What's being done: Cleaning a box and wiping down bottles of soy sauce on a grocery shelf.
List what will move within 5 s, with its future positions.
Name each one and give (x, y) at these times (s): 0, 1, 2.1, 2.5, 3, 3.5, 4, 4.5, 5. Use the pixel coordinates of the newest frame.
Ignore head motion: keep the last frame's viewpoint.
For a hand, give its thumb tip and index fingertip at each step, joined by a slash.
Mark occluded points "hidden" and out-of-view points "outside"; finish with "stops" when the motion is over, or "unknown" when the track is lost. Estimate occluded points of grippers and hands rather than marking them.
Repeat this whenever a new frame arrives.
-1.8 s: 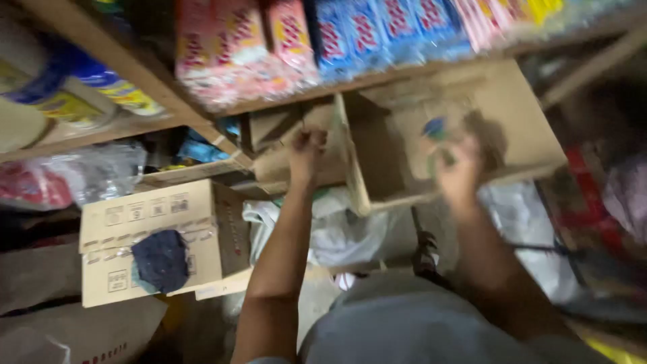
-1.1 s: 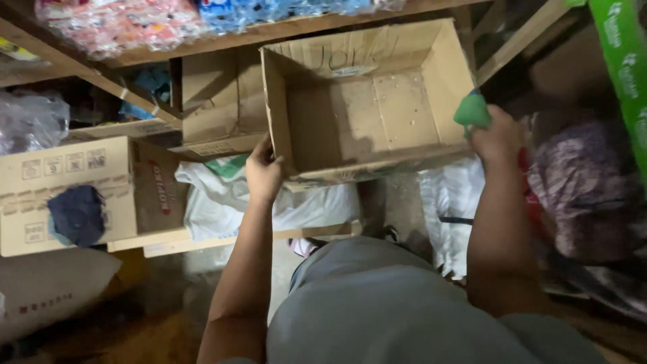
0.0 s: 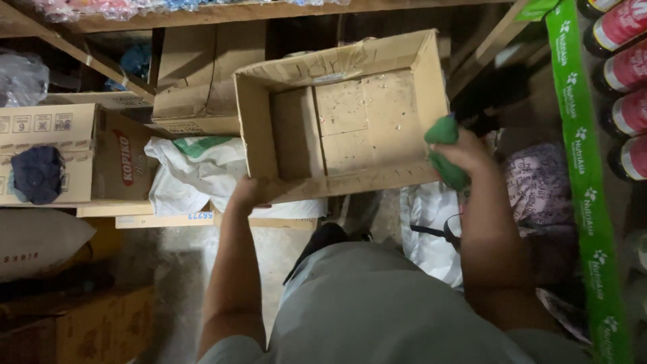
open cardboard box: (344, 119) (367, 106) (354, 102) (350, 96) (343, 82) (348, 72) (350, 82) stops
green and red-orange cleaning cloth: (445, 147) (456, 159) (421, 110) (416, 92) (412, 69) (403, 67) (343, 84) (395, 74) (350, 74)
left hand: (267, 181)/(269, 179) (268, 156)/(261, 132) (274, 128)/(246, 93) (266, 129)/(247, 88) (265, 140)/(248, 100) (269, 131)/(249, 86) (269, 138)/(249, 99) (267, 141)/(248, 100) (267, 146)/(250, 102)
right hand: (433, 148)/(437, 136) (447, 161)/(456, 142) (427, 122)/(437, 98) (425, 103)/(427, 93) (407, 92)/(419, 84) (399, 86)/(410, 81) (348, 84)/(338, 85) (386, 87)/(398, 71) (349, 79)/(352, 68)

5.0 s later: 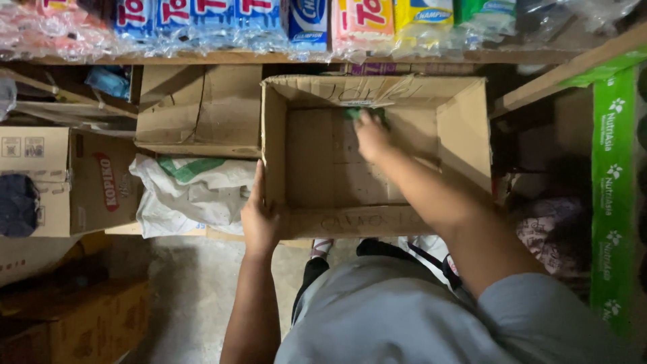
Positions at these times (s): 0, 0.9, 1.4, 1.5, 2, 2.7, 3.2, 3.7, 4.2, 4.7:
open cardboard box: (374, 155) (386, 152) (386, 148) (383, 150) (382, 148) (386, 148) (384, 147) (381, 146) (379, 146) (377, 142)
green and red-orange cleaning cloth: (361, 117) (352, 151) (330, 135) (341, 152) (346, 141) (362, 130) (354, 154) (364, 144) (389, 99) (355, 129)
left hand: (274, 209)/(258, 164) (277, 201)/(263, 157) (277, 201)/(265, 154) (280, 197)/(264, 155) (277, 201)/(262, 156) (278, 200)/(267, 157) (279, 201)/(264, 159) (278, 197)/(261, 155) (276, 196)/(256, 157) (271, 197)/(252, 155)
right hand: (360, 124)/(363, 110) (351, 182)/(349, 182) (353, 147)/(343, 146) (360, 153)/(349, 156) (363, 148)/(350, 147) (380, 143)/(365, 139) (369, 163)/(358, 160) (381, 153)/(370, 152) (401, 121)/(385, 101) (361, 141)/(340, 134)

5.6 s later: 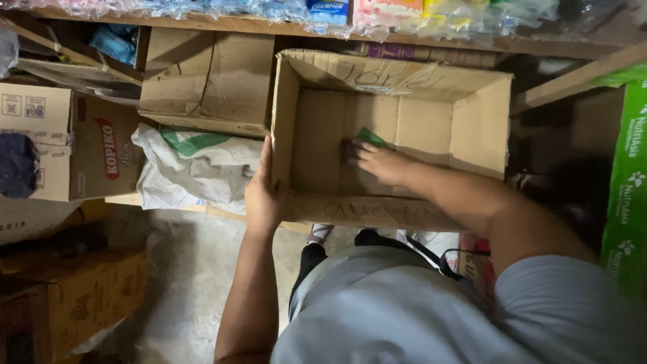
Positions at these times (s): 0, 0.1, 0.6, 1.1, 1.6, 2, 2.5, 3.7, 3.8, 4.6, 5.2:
green and red-orange cleaning cloth: (362, 145) (360, 148) (377, 141) (564, 143) (553, 171) (593, 175) (628, 164) (639, 193) outside (539, 205) (579, 199)
left hand: (279, 178)/(266, 138) (280, 179)/(266, 137) (281, 177)/(268, 133) (325, 162)/(347, 105) (498, 179)/(518, 133) (524, 163)/(521, 153) (555, 178)/(567, 148) (535, 136)/(521, 126) (556, 136)/(538, 125) (563, 155)/(583, 164) (530, 130)/(521, 146)
right hand: (381, 175)/(352, 161) (379, 169)/(366, 166) (385, 155)/(378, 145) (550, 165)/(571, 133) (566, 179)/(595, 153) (617, 181)/(644, 177) outside outside (644, 199)/outside (596, 188)/(598, 147) (608, 208)/(631, 214)

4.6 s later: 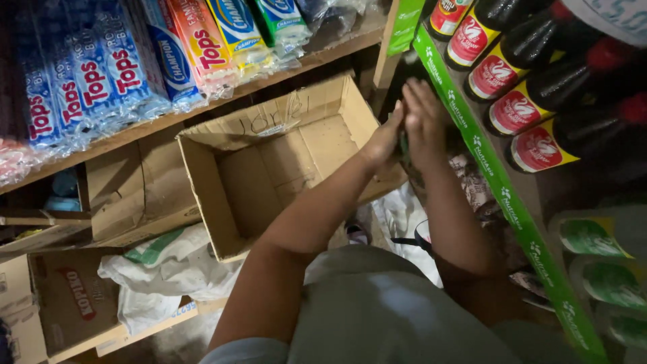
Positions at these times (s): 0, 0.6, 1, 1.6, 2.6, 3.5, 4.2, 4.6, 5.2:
open cardboard box: (286, 164) (286, 164) (286, 164) (286, 164) (269, 178) (279, 175) (286, 170) (307, 164) (307, 164)
green and red-orange cleaning cloth: (406, 147) (439, 126) (430, 117) (357, 122) (313, 148) (271, 166) (293, 171) (389, 138) (478, 166)
left hand: (399, 104)/(422, 101) (384, 99)/(389, 112) (461, 135)/(462, 101) (356, 117)/(355, 127) (180, 237)/(159, 218) (187, 231)/(168, 219) (193, 228)/(170, 209) (266, 186)/(239, 162) (475, 163)/(501, 168)
right hand: (411, 115)/(406, 87) (459, 120)/(475, 115) (465, 115)/(461, 106) (366, 120)/(398, 81) (321, 165)/(314, 153) (274, 193)/(271, 177) (291, 169)/(284, 166) (392, 139)/(389, 121) (466, 195)/(495, 171)

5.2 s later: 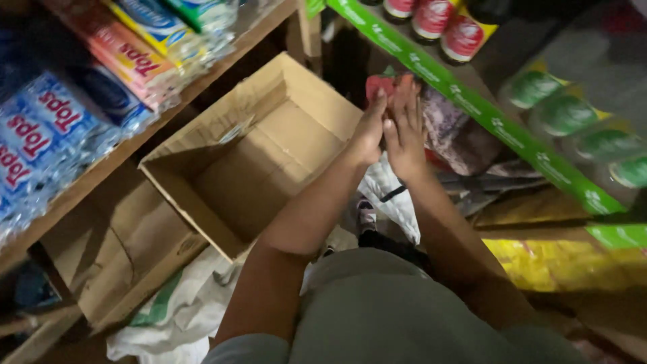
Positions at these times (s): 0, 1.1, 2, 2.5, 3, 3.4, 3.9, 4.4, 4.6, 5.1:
open cardboard box: (258, 155) (258, 155) (258, 155) (258, 155) (271, 157) (268, 150) (264, 151) (280, 162) stops
green and red-orange cleaning cloth: (385, 93) (429, 99) (416, 128) (395, 146) (380, 157) (369, 157) (365, 139) (268, 97) (205, 31) (203, 27)
left hand: (382, 92)/(407, 89) (390, 134)/(389, 129) (410, 120)/(405, 106) (398, 137)/(399, 122) (289, 223)/(294, 210) (271, 217)/(271, 218) (290, 193)/(273, 166) (252, 96)/(241, 86) (179, 25)/(163, 11) (288, 25)/outside
right hand: (385, 119)/(395, 88) (441, 95)/(436, 92) (427, 115)/(424, 107) (408, 144)/(400, 117) (358, 130)/(362, 123) (350, 127)/(353, 124) (350, 115)/(360, 85) (289, 111)/(283, 60) (275, 99)/(263, 51) (356, 56)/(344, 24)

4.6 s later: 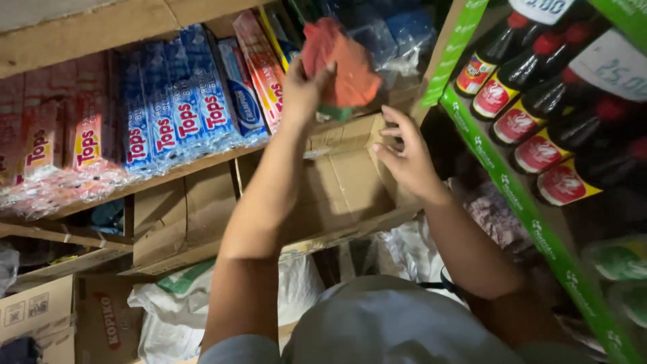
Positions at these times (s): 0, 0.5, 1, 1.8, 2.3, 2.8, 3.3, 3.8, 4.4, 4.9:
large soy sauce bottle with red cap: hidden hidden hidden outside outside (444, 159) (390, 166) (369, 146) (377, 141) (377, 141)
left hand: (332, 64)/(323, 49) (423, 105)/(437, 64) outside outside outside (416, 200)/(420, 135) (331, 224)/(319, 192) (337, 232)/(322, 222) (336, 222)/(338, 208) (537, 153)/(566, 100)
right hand: (376, 149)/(386, 110) (466, 150)/(470, 122) outside outside outside (441, 162)/(458, 124) (388, 150)/(405, 136) (364, 127)/(378, 117) (406, 131)/(420, 112) (637, 111)/outside

